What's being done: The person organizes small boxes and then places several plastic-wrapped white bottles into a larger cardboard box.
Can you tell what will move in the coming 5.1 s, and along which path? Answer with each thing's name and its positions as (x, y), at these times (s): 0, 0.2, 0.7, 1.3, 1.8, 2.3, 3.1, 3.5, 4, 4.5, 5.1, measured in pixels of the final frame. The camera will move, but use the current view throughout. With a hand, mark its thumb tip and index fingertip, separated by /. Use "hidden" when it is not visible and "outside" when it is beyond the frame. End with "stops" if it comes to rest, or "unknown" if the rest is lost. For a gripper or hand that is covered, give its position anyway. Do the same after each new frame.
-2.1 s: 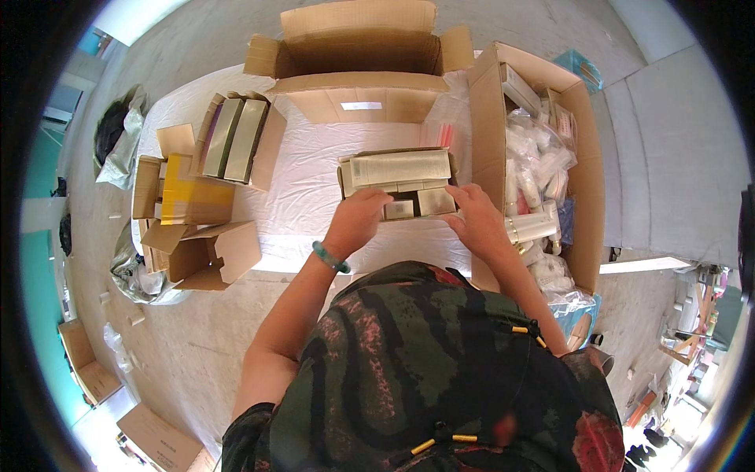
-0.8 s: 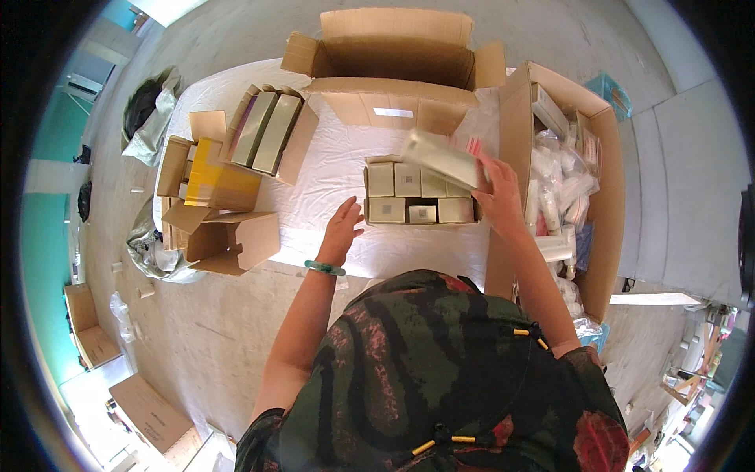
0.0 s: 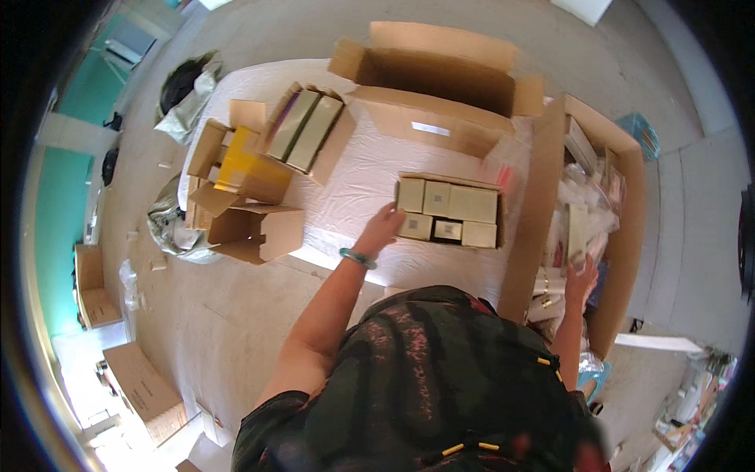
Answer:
cardboard box of gold cartons: (448, 212) (448, 212) (446, 215) (452, 211) (466, 220) (475, 223) (473, 227) (471, 227) (465, 220) (446, 215) (356, 212)
small open brown cardboard box: (255, 232) (255, 232) (255, 232) (255, 232) (255, 232) (255, 232) (251, 207) (255, 185) (255, 173) (252, 173) (227, 198)
left hand: (402, 212)/(397, 205) (392, 206)/(392, 204) (401, 213)/(395, 209) (405, 213)/(401, 205) (311, 271)/(316, 270) (224, 251)/(245, 248) (252, 230)/(257, 229) (253, 206)/(258, 204) (253, 188)/(259, 189) (247, 186)/(256, 191) (223, 219)/(229, 216)
right hand: (571, 266)/(588, 254) (572, 247)/(590, 233) (489, 235)/(497, 222) (501, 224)/(496, 224) (514, 252)/(508, 247) (522, 250)/(513, 246) (519, 257)/(512, 251) (518, 257)/(511, 251) (508, 258)/(500, 253) (492, 255)/(488, 251) (423, 230)/(424, 232)

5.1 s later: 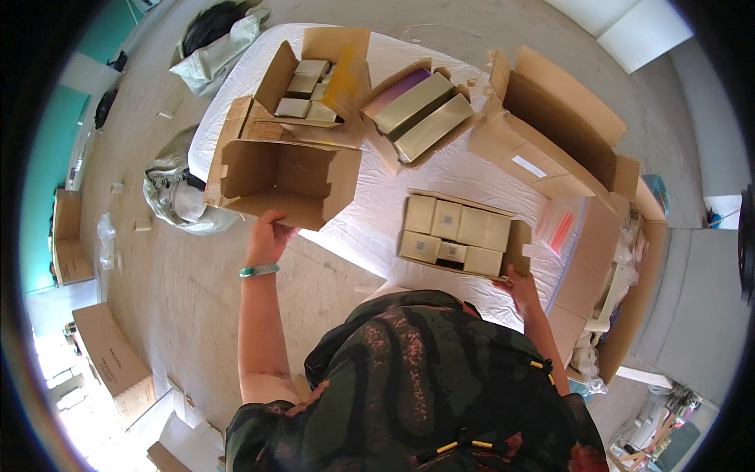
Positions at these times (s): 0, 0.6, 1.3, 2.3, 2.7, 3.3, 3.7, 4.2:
cardboard box of gold cartons: (458, 237) (316, 185) hidden (316, 177) stops
long gold carton: (617, 291) (617, 291) (617, 291) (617, 291) (617, 291) (617, 291) (617, 291) (596, 277)
small open brown cardboard box: (287, 183) (170, 215) (277, 149) (516, 263) (518, 280) (524, 278) (523, 253) (524, 252)
left hand: (277, 210)/(286, 207) (174, 271)/(175, 255) (246, 226)/(251, 196) (520, 295)/(506, 303) (510, 244)/(513, 216) (501, 242)/(498, 230) (496, 252)/(490, 222) (492, 260)/(483, 229)
right hand: (509, 264)/(503, 264) (379, 199)/(374, 203) (432, 226)/(421, 222) (553, 293)/(565, 274) (560, 280)/(570, 258) (560, 293)/(570, 279) (603, 306)/(616, 299) (582, 307)/(598, 301)

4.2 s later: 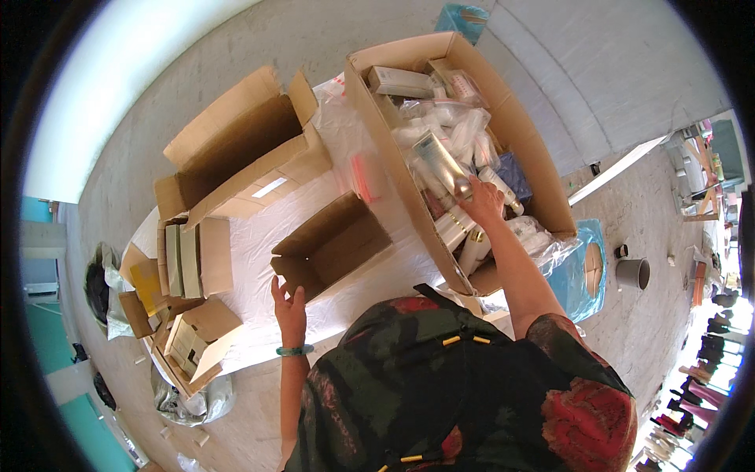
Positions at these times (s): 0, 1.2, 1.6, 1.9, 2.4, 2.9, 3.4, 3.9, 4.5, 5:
long gold carton: (442, 165) (404, 95) stops
small open brown cardboard box: (332, 245) (329, 249) (318, 253) (317, 253) (310, 260) (300, 260) stops
tall white bottle with gold band: (460, 229) (460, 229) (460, 229) (475, 217) (488, 194) (480, 201) (425, 218) (426, 223) (395, 214) (413, 224)
small white bottle in zip bag: hidden hidden hidden hidden hidden hidden hidden (471, 136) (483, 157) (465, 205)
left hand: (300, 290)/(277, 276) (285, 287)/(284, 281) (277, 291)/(276, 285) (277, 291)/(271, 284) (267, 301)/(270, 296) (251, 287)/(234, 278) (433, 264)/(435, 249) (436, 254)/(435, 230) (405, 246)/(399, 226) (402, 218)/(419, 213)
right hand: (459, 204)/(473, 177) (465, 173)/(467, 163) (471, 232)/(465, 206) (453, 242)/(440, 223) (474, 181)/(481, 167) (478, 174)/(476, 166) (416, 245)/(408, 207) (460, 155)/(462, 146) (513, 135)/(505, 121) (505, 165)/(495, 148)

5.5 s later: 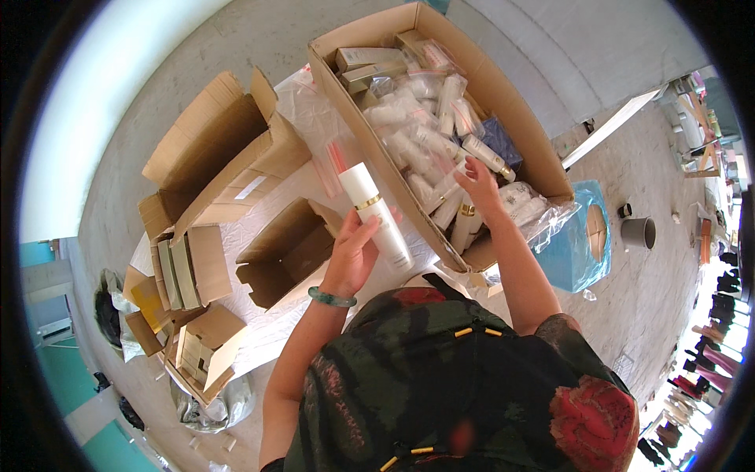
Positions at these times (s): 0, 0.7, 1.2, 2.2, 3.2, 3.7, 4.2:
tall white bottle with gold band: (376, 217) (424, 174) (448, 199) (451, 218) stops
small white bottle in zip bag: (434, 159) (511, 132) (499, 151) (347, 208) (317, 246) (344, 247) (351, 245)
left hand: (372, 217)/(378, 200) (431, 161)/(418, 145) (451, 182)/(420, 169) (338, 205)/(348, 197) (291, 241)/(296, 232) (317, 241)/(326, 232) (329, 249)/(332, 237)
right hand: (454, 174)/(466, 157) (526, 149)/(526, 143) (521, 165)/(519, 154) (444, 144)/(442, 143) (384, 175)/(366, 162) (350, 229)/(346, 232) (353, 246)/(347, 233)

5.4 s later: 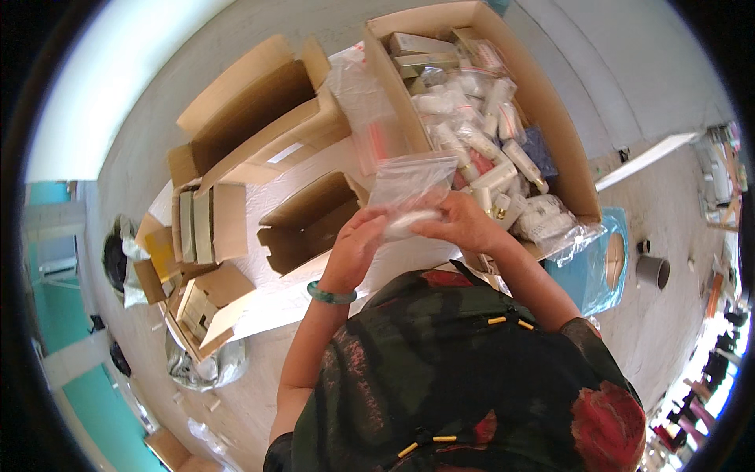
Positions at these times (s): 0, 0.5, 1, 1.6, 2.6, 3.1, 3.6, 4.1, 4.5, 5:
small open brown cardboard box: (310, 222) (310, 222) (310, 222) (310, 222) (324, 232) (319, 233) (322, 232) (317, 229) stops
small white bottle in zip bag: (412, 219) (405, 210) (380, 222) (344, 227) (343, 230) (337, 229) (343, 235) (337, 236) (328, 233) (323, 232)
left hand: (381, 223)/(389, 210) (375, 225)/(368, 209) (327, 238)/(325, 230) (308, 246)/(303, 224) (336, 226)/(329, 231) (323, 228)/(322, 230) (334, 233)/(328, 227) (335, 238)/(329, 226) (319, 230)/(317, 224) (325, 219)/(325, 206)
right hand: (418, 231)/(406, 210) (404, 224)/(393, 207) (360, 237)/(350, 221) (314, 218)/(317, 217) (360, 256)/(350, 253) (360, 254)/(347, 252) (359, 256)/(346, 255) (362, 248)/(352, 243) (489, 134)/(490, 128) (464, 124)/(471, 119)

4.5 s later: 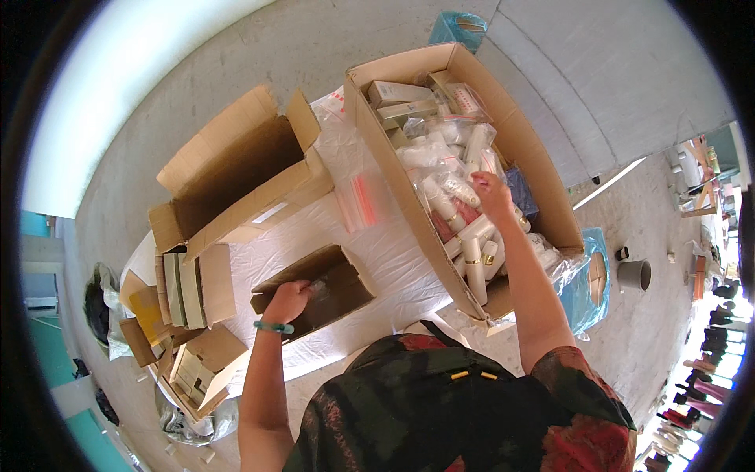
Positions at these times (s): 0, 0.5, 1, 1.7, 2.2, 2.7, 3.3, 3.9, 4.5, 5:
small white bottle in zip bag: (444, 159) (433, 155) (456, 162) (472, 161) (383, 260) (332, 273) (349, 290) (334, 294) (334, 298) (346, 303)
left hand: (311, 293)/(308, 285) (323, 288)/(321, 274) (352, 270)/(355, 258) (369, 282)/(374, 269) (386, 251)/(390, 227) (319, 274)/(319, 243) (325, 305)/(326, 279) (308, 309)/(310, 292) (307, 306)/(313, 293) (329, 334)/(322, 305)
right hand: (472, 183)/(472, 176) (445, 172)/(450, 165) (482, 165)/(477, 171) (481, 172)/(476, 160) (438, 236)/(419, 246) (428, 213)/(386, 189) (363, 271)/(353, 265) (352, 293)/(338, 293) (355, 304)/(340, 297) (360, 281)/(355, 272)

